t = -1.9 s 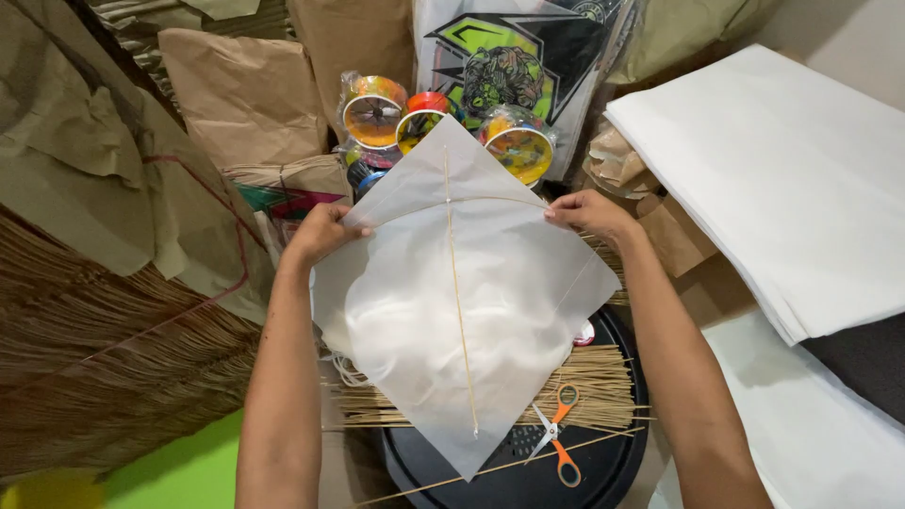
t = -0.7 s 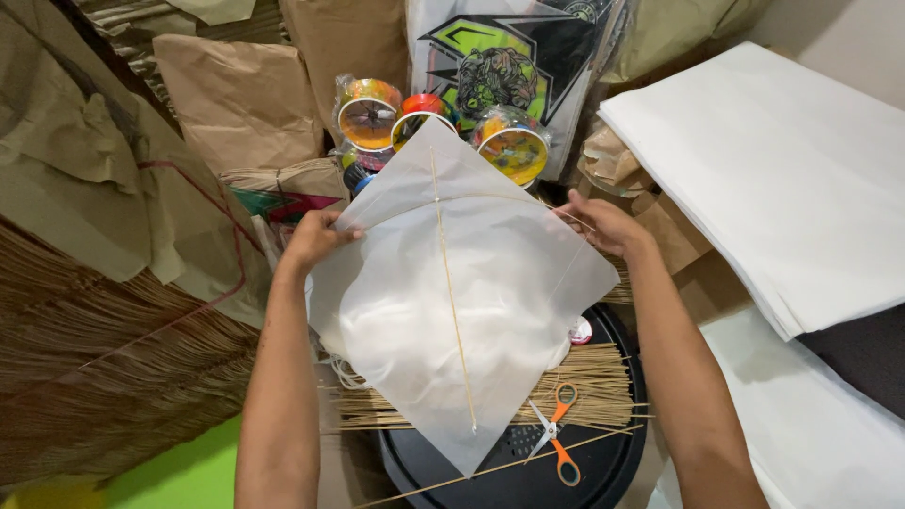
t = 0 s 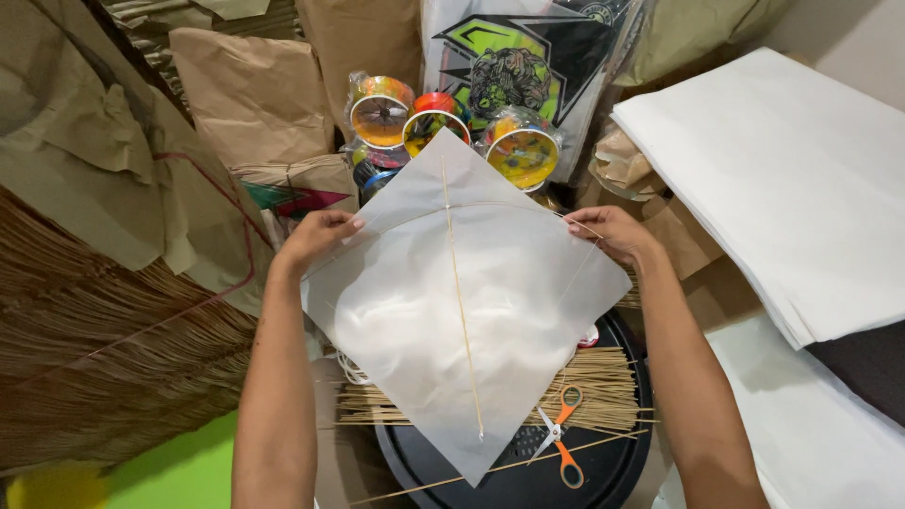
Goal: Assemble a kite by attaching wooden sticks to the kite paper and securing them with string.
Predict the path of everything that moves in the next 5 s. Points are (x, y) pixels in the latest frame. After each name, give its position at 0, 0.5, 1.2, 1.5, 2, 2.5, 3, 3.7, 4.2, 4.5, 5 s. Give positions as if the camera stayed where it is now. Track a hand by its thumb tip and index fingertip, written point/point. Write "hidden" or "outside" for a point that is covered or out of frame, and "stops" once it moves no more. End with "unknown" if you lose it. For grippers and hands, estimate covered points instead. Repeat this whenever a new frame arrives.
left hand: (359, 225)/(360, 221) (358, 250)/(359, 236) (466, 232)/(462, 196) (582, 286)/(580, 237) (581, 299)/(578, 254) (578, 302)/(577, 256) (566, 299)/(560, 269) (567, 308)/(558, 274) (440, 254)/(446, 235) (444, 257)/(448, 238) (450, 260)/(450, 242)
right hand: (572, 229)/(565, 218) (567, 235)/(566, 219) (568, 231)/(565, 212) (575, 237)/(568, 220) (577, 236)/(571, 230) (576, 244)/(570, 234) (572, 248)/(568, 242) (573, 239)/(566, 235) (576, 226)/(570, 222) stops

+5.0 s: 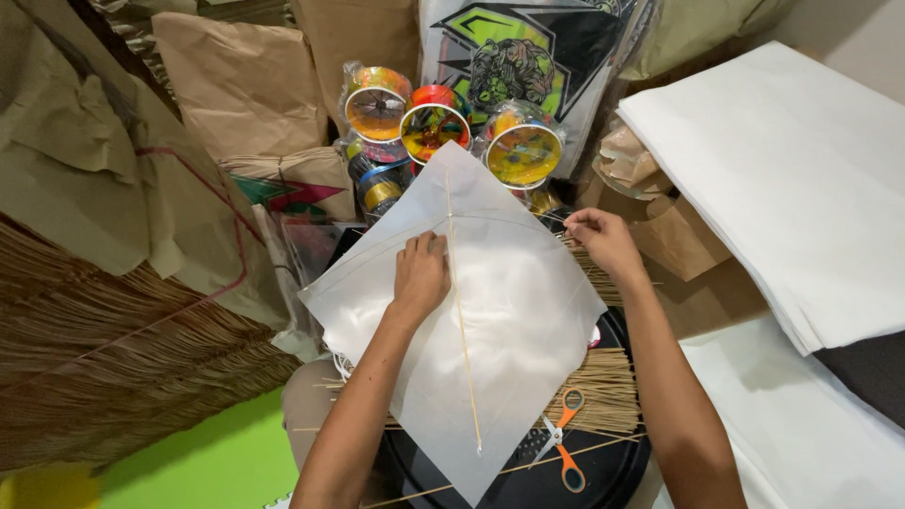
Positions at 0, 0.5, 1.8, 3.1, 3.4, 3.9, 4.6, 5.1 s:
translucent white diamond kite paper: (458, 318) (456, 334) (459, 350) stops
bowed bamboo kite frame with string: (458, 294) (461, 304) (467, 325) (473, 337) stops
left hand: (443, 261)/(443, 242) (435, 239)/(443, 223) (448, 240)/(454, 224) (452, 198)/(450, 186) (454, 200)/(452, 186) (456, 199)/(452, 186) (456, 197)/(455, 183) (459, 205)/(452, 185)
right hand: (572, 230)/(566, 224) (492, 229)/(483, 220) (469, 248)/(466, 247) (463, 205)/(456, 204) (461, 203)/(458, 202) (461, 205)/(458, 203) (470, 202)/(463, 201) (469, 203)/(459, 202)

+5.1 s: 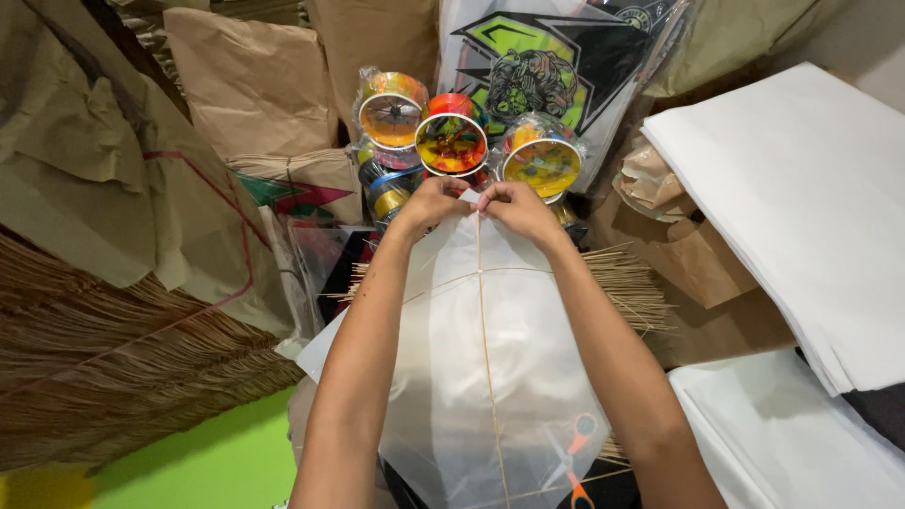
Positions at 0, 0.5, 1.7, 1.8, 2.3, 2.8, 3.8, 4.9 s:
left hand: (473, 209)/(466, 188) (473, 211)/(467, 190) (463, 209)/(457, 193) (460, 208)/(455, 193) (463, 205)/(458, 188) (465, 205)/(461, 189) (478, 316)/(484, 292) (475, 319)/(479, 296)
right hand: (485, 208)/(475, 207) (484, 205)/(475, 205) (496, 208)/(486, 205) (499, 207)/(489, 203) (509, 206)/(492, 189) (490, 268)/(483, 254) (497, 258)/(492, 255) (484, 298)/(492, 293)

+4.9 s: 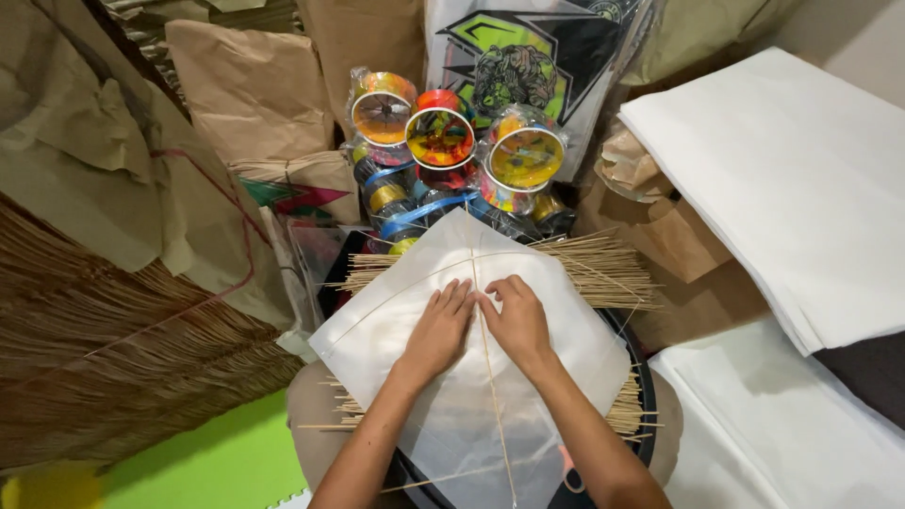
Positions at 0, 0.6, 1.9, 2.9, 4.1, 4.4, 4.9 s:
translucent white diamond kite paper: (475, 359) (477, 359) (467, 345) (483, 327) (468, 324) stops
bowed bamboo kite frame with string: (484, 332) (486, 335) (507, 307) (520, 307) (495, 291) stops
left hand: (471, 318)/(475, 295) (473, 316)/(478, 294) (469, 310)/(474, 286) (489, 309)/(491, 272) (491, 369)/(480, 315) (492, 368)/(480, 315) (493, 376)/(478, 314)
right hand: (479, 297)/(487, 292) (481, 308)/(483, 295) (506, 296)/(512, 279) (519, 289)/(529, 272) (501, 385)/(511, 384) (501, 393)/(506, 390) (509, 395)/(507, 388)

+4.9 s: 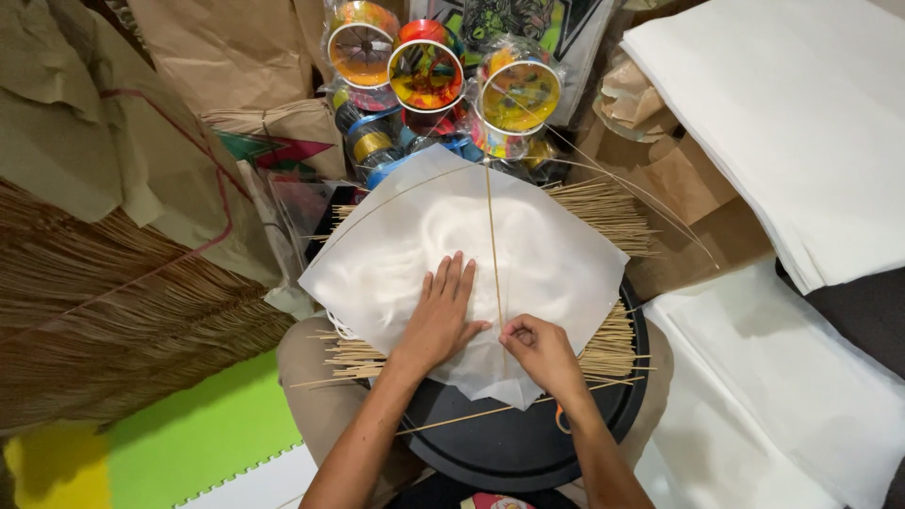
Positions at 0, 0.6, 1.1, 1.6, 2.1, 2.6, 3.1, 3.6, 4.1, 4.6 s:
translucent white diamond kite paper: (464, 276) (463, 275) (463, 280) (466, 289) stops
bowed bamboo kite frame with string: (493, 240) (522, 230) (521, 247) (551, 208) (509, 239) (478, 262) (476, 269) (476, 267) (470, 266) (464, 269)
left hand: (490, 324)/(474, 263) (487, 322)/(471, 262) (482, 318)/(477, 256) (516, 418)/(509, 411) (477, 402)/(479, 362) (424, 376)/(421, 351) (378, 335)/(364, 318) (416, 330)/(409, 304) (461, 313)/(456, 278) (466, 315)/(457, 278)
right hand: (505, 343)/(503, 336) (516, 347)/(516, 345) (525, 363)/(524, 368) (531, 317)/(533, 326) (508, 347)/(507, 350) (494, 361)/(494, 364) (496, 364)/(495, 367) (495, 366)/(493, 361) stops

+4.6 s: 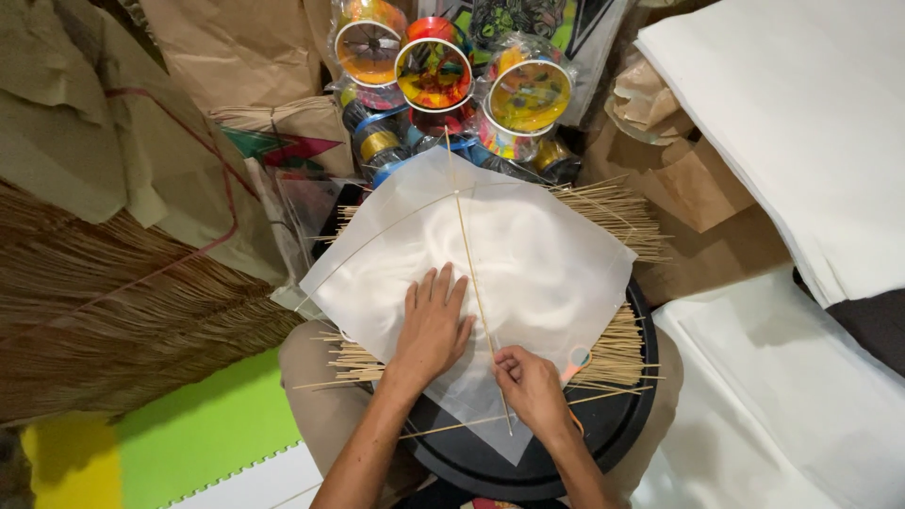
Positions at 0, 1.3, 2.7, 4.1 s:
bowed bamboo kite frame with string: (471, 269) (483, 269) (482, 274) (482, 283)
left hand: (472, 316)/(463, 278) (474, 323)/(465, 288) (505, 252)/(483, 212) (509, 262)/(485, 221)
right hand: (497, 368)/(494, 362) (503, 368)/(503, 361) (504, 369)/(502, 353) (542, 188)/(545, 195)

